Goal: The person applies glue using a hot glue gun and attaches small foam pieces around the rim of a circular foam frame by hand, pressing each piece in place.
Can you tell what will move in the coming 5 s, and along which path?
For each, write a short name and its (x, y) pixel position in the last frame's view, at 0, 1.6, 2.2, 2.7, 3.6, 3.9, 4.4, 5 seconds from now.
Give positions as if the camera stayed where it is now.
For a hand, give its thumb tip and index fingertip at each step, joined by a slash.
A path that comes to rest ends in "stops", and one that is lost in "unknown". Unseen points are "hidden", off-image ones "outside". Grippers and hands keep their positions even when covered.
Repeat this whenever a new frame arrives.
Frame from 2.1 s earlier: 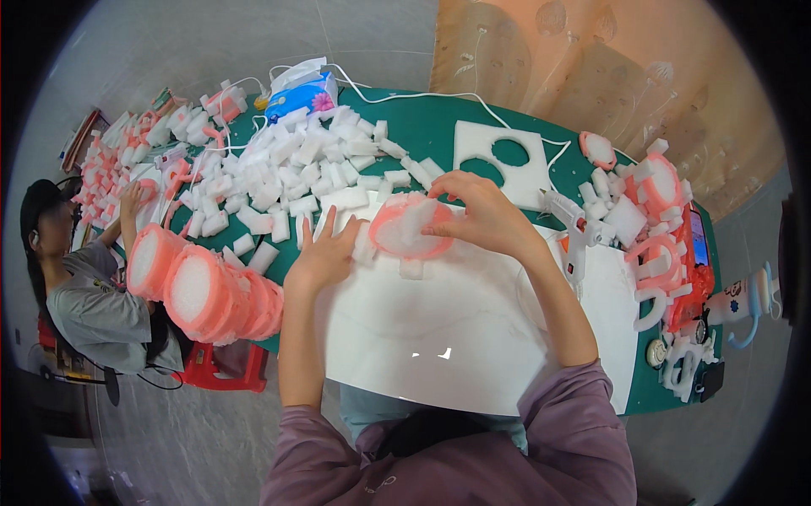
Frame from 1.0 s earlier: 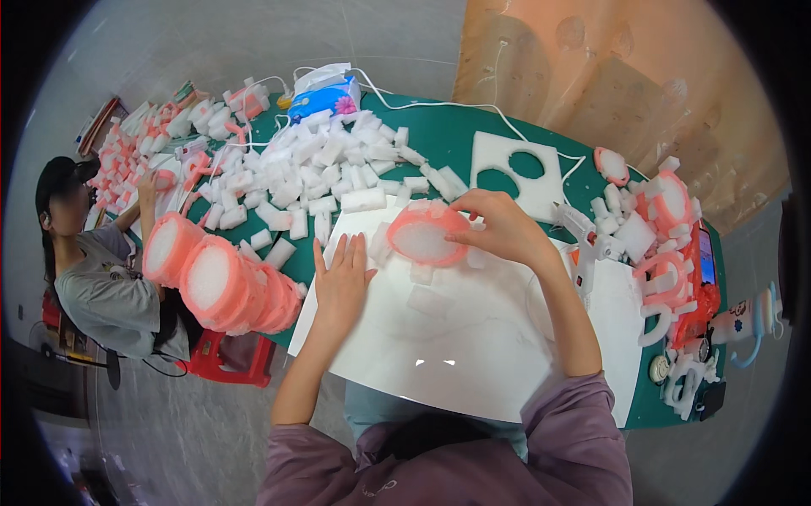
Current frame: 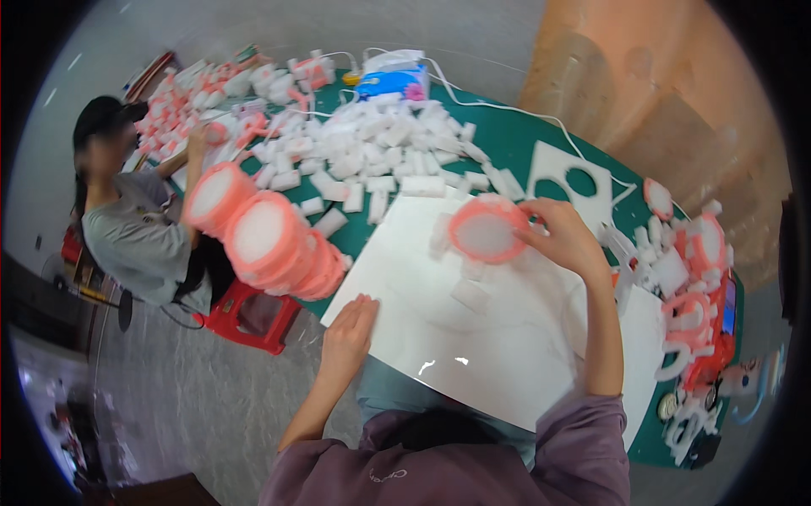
pink round foam frame with white center and tabs: (488, 231) (484, 237) (483, 235) (478, 237) (480, 239) (480, 236) (478, 237) (474, 240)
small white foam block: (470, 295) (470, 295) (470, 295) (470, 295) (470, 295) (477, 300) (505, 263) (487, 218)
left hand: (367, 319)/(373, 303) (267, 345)/(265, 337) (273, 442)/(267, 436) (324, 307)/(305, 280) (465, 232)/(468, 211) (465, 230)/(465, 205) (463, 232)/(468, 204) (475, 239)/(472, 196)
right hand: (521, 234)/(520, 214) (515, 238)/(514, 219) (513, 236)/(513, 219) (509, 238)/(507, 216) (506, 301)/(517, 290) (482, 315)/(493, 295) (522, 282)/(531, 266) (511, 246)/(511, 228)

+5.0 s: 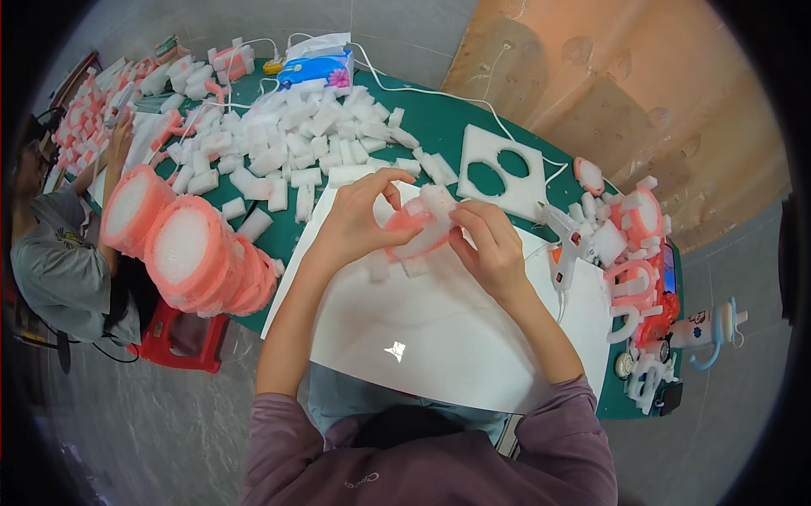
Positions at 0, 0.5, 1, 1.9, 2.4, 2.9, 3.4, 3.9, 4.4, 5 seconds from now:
small white foam block: (438, 205) (458, 202) (445, 219) (441, 222) (437, 219) (438, 220) (439, 222) stops
left hand: (417, 227)/(411, 182) (415, 229)/(410, 176) (415, 233)/(417, 181) (412, 239)/(432, 209) (405, 236)/(424, 204) unknown
right hand: (455, 231)/(457, 213) (472, 222)/(505, 173) (457, 206)/(440, 145) (468, 190)/(464, 159) (570, 210)/(576, 210) (531, 237)/(524, 243) (512, 245)/(507, 247) (522, 266)/(524, 275) (516, 458)/(516, 463) (517, 467)/(519, 473)

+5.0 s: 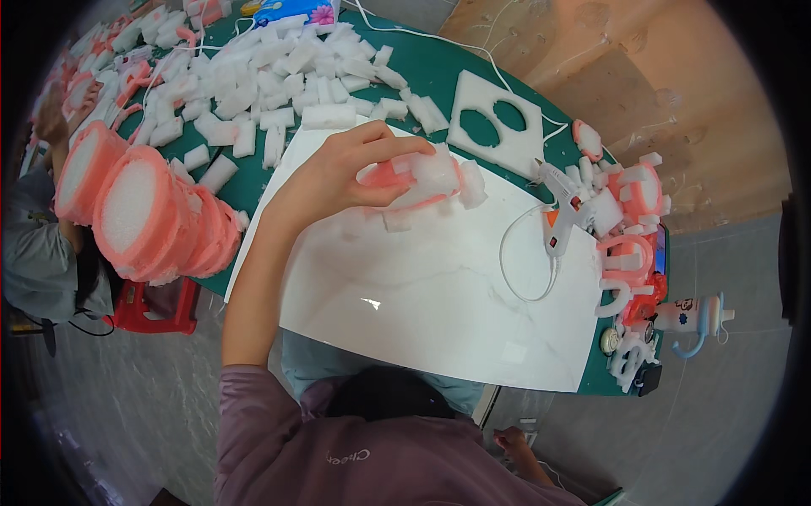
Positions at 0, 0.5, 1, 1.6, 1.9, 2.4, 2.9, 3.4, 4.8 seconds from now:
pink round foam frame with white center and tabs: (414, 181) (415, 180) (413, 183) (411, 181) (412, 182) (413, 180) (410, 178) (408, 176) (405, 156)
small white foam block: (433, 172) (435, 169) (433, 170) (436, 172) (435, 174) (429, 166) (430, 162) (430, 159) (428, 120)
left hand: (397, 190)/(424, 154) (394, 187)/(419, 154) (393, 188)/(419, 153) (397, 188)/(425, 156) (394, 190)/(421, 158) (389, 185)/(417, 148) (389, 180)/(414, 144) (394, 179)/(418, 142) (391, 152)/(409, 107)
right hand: (493, 431)/(496, 437) (488, 416)/(490, 417) (434, 252)/(443, 236) (441, 249)/(440, 250) (590, 288)/(589, 297) (534, 318)/(535, 319) (407, 248)/(404, 238) (443, 270)/(443, 269) (420, 267)/(413, 251)

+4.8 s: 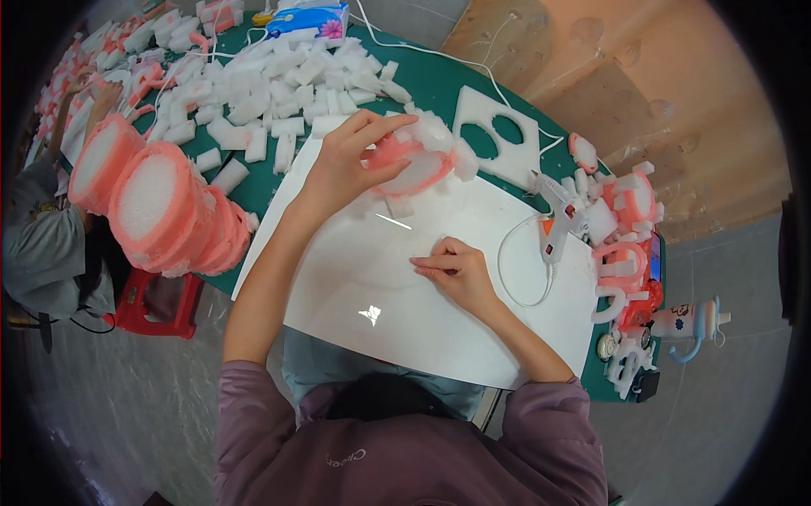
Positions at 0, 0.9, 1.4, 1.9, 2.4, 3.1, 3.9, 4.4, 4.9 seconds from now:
pink round foam frame with white center and tabs: (409, 164) (411, 166) (410, 168) (411, 169) (426, 158) (368, 95) (454, 183) (454, 187) (436, 237)
small white foam block: (431, 132) (429, 129) (424, 129) (422, 131) (406, 125) (405, 42) (429, 158) (434, 164) (433, 221)
left hand: (396, 161)/(414, 119) (398, 163)/(401, 92) (398, 159)/(379, 78) (399, 159)/(377, 77) (394, 157)/(334, 50) (329, 105)/(273, 63) (403, 188)/(354, 64) (419, 197)/(379, 68) (399, 232)/(394, 98)
right hand: (421, 272)/(415, 257) (414, 264)/(413, 256) (431, 262)/(423, 243) (426, 255)/(429, 251) (589, 340)/(589, 345) (566, 463)/(560, 464) (528, 440)/(525, 440) (526, 450)/(524, 454) (557, 246)/(555, 226)

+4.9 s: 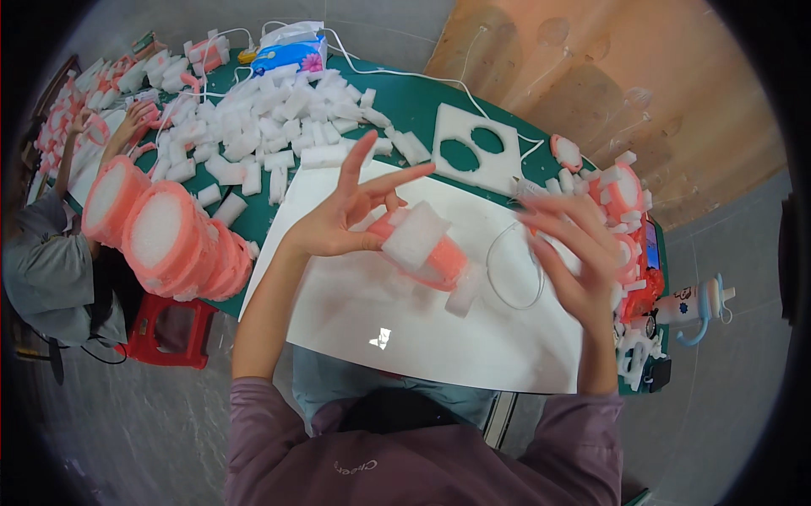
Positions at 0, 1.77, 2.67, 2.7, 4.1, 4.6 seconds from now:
pink round foam frame with white center and tabs: (419, 249) (425, 220) (402, 194) (403, 193) (388, 203) (387, 203)
small white foam block: (416, 235) (398, 207) (419, 176) (419, 176) (404, 189) (407, 191)
left hand: (386, 248)/(370, 126) (383, 221)/(330, 112) (393, 207)/(391, 132) (393, 206)/(392, 131) (340, 146)/(314, 118) (298, 203)/(266, 126)
right hand: (535, 246)/(530, 227) (535, 445)/(532, 449) (501, 321)/(498, 292) (490, 300)/(488, 268) (414, 216)/(409, 177) (418, 220)/(411, 181)

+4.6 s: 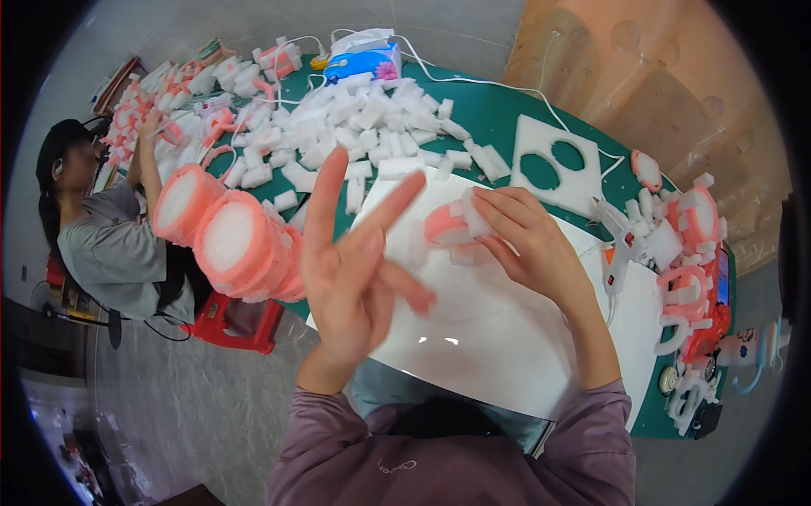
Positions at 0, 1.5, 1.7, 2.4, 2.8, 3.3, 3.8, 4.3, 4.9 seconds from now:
left hand: (358, 235)/(327, 153) (407, 153)/(390, 135) (412, 167)/(400, 153) (393, 157)/(401, 151) (382, 153)/(389, 136) (386, 157)/(388, 138) (434, 191)/(426, 179) (450, 227)/(445, 205) (456, 224)/(451, 205)

